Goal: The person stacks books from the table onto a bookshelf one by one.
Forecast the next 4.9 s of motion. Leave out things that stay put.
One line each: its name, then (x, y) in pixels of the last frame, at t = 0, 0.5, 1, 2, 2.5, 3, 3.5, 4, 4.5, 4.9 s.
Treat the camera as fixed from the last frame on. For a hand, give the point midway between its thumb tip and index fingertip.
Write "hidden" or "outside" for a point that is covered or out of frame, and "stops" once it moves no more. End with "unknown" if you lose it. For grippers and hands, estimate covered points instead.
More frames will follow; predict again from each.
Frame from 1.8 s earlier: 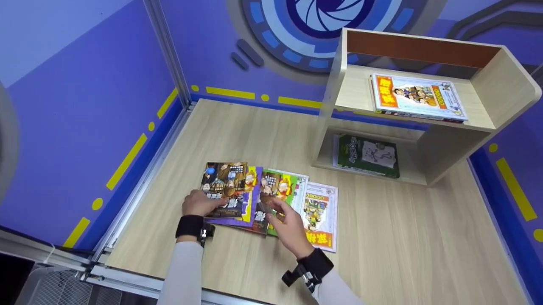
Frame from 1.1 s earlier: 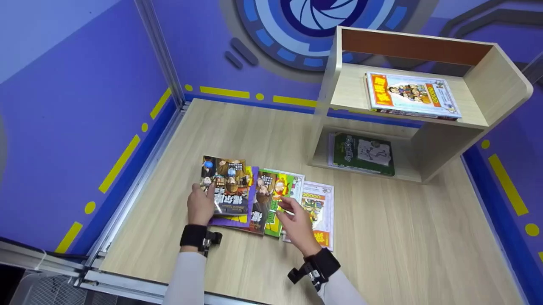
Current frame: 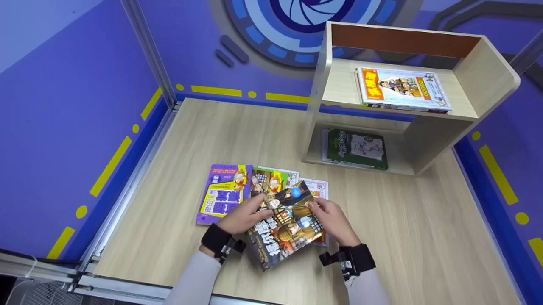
black illustrated comic book: (286, 225) (297, 215) (316, 204) (345, 186) (353, 176) (365, 156) (366, 143) (360, 147) stops
left hand: (273, 212) (274, 190) (291, 195) (317, 189) (327, 179) (339, 164) (341, 149) (335, 159) (339, 164) (336, 187)
right hand: (312, 207) (329, 205) (351, 208) (375, 199) (384, 193) (392, 173) (390, 159) (392, 162) (380, 168) (368, 189)

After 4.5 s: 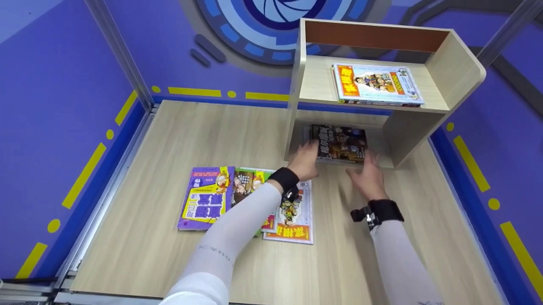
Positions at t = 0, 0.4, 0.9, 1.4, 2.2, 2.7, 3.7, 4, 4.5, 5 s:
purple and yellow book: (207, 197) (207, 197) (207, 197) (207, 197) (207, 197) (207, 198) (251, 194) (278, 215) (295, 225) (313, 201)
left hand: (320, 161) (318, 184) (301, 211) (256, 203) (205, 213) (203, 212) (230, 196) (259, 209) (279, 210) (284, 197)
right hand: (360, 162) (349, 185) (337, 206) (316, 210) (263, 207) (266, 210) (309, 193) (322, 194) (320, 205) (344, 197)

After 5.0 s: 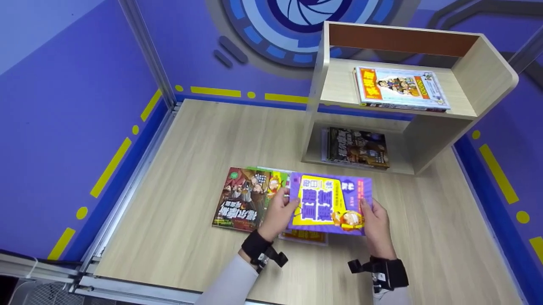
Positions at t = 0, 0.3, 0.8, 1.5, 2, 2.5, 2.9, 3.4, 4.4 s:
purple and yellow book: (330, 203) (336, 198) (351, 181) (363, 154) (364, 134) (356, 142) stops
left hand: (300, 198) (307, 192) (317, 179) (335, 160) (340, 142) (337, 150) (334, 153) (327, 179) (299, 215)
right hand: (362, 201) (373, 202) (382, 195) (392, 170) (392, 147) (386, 155) (372, 160) (351, 182) (312, 208)

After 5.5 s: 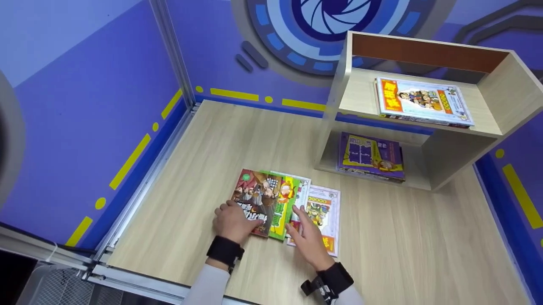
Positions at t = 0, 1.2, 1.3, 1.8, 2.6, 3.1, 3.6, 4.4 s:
red-brown illustrated comic book: (254, 202) (251, 202) (251, 202) (264, 208) (309, 239) (330, 219) (338, 214) (348, 193)
left hand: (250, 214) (245, 214) (244, 211) (253, 210) (292, 227) (293, 199) (312, 209) (313, 189)
right hand: (293, 217) (298, 220) (299, 220) (316, 208) (329, 216) (358, 208) (369, 211) (386, 212)

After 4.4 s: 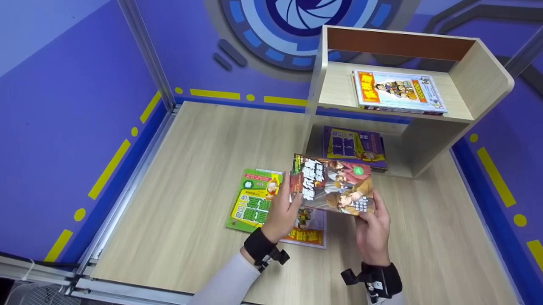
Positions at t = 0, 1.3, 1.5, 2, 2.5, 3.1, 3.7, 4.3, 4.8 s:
red-brown illustrated comic book: (332, 186) (396, 99) (400, 85) stops
left hand: (297, 185) (361, 104) (367, 89) (364, 88) (362, 144) (331, 206) (293, 212) (247, 210) (252, 217)
right hand: (370, 202) (435, 118) (434, 103) (449, 107) (406, 150) (357, 204) (317, 215) (277, 213) (270, 212)

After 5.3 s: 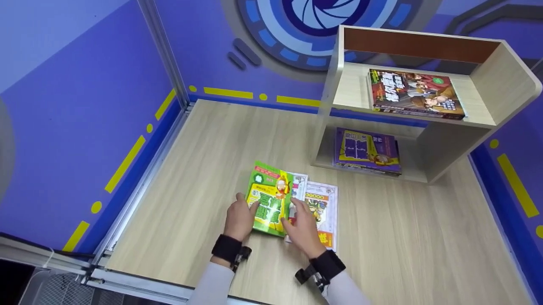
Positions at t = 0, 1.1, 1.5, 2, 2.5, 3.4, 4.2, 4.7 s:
green and yellow book: (269, 198) (295, 220) (307, 221) (330, 207) (340, 210) (355, 194) (385, 155) (419, 100)
left hand: (256, 203) (285, 215) (292, 212) (295, 201) (308, 205) (309, 196) (341, 160) (376, 107)
right hand: (289, 210) (327, 205) (331, 208) (356, 207) (365, 211) (373, 210) (414, 181) (457, 127)

